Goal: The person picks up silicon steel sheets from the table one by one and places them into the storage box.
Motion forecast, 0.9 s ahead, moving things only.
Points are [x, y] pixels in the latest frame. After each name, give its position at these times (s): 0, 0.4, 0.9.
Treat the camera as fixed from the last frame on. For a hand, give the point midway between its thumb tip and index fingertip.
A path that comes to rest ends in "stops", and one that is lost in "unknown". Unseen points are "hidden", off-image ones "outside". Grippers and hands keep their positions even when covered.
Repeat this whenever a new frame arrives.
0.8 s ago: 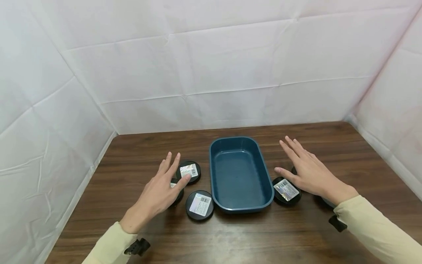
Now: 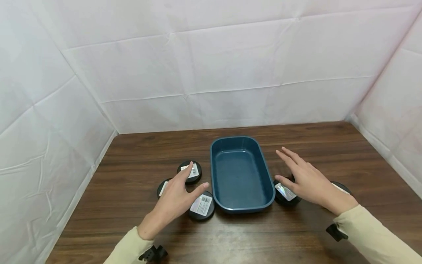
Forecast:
left hand: [201, 171] [208, 175] [212, 177]
right hand: [275, 163] [276, 168] [275, 175]

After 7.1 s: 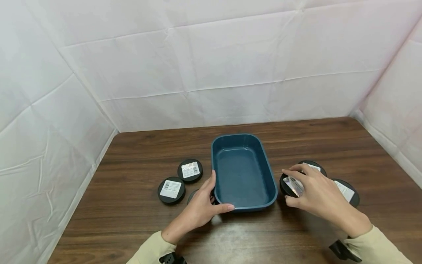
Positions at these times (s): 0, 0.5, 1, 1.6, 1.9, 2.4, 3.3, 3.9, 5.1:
black round silicon steel disc with white label: [293, 186] [291, 185] [287, 183] [281, 182] [279, 181] [270, 180] [262, 173] [258, 168] [248, 164]
right hand: [284, 181] [283, 180] [277, 179] [270, 178] [268, 177] [261, 176] [255, 171] [251, 167] [243, 164]

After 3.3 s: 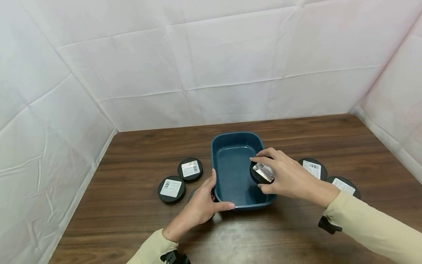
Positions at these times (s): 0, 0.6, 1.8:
black round silicon steel disc with white label: [262, 172] [259, 167] [248, 162]
right hand: [255, 170] [251, 166] [243, 162]

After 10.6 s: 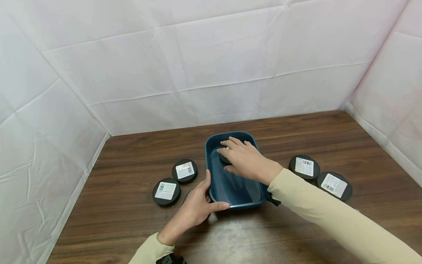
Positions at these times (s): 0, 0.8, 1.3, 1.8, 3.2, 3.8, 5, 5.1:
right hand: [222, 159] [229, 160] [234, 156] [237, 158] [253, 158] [260, 158] [272, 157] [273, 157]

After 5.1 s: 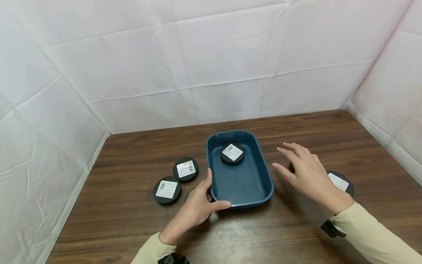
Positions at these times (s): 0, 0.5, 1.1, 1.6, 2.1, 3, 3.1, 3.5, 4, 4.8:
right hand: [275, 156] [281, 156] [286, 159] [292, 159] [294, 160] [295, 161] stops

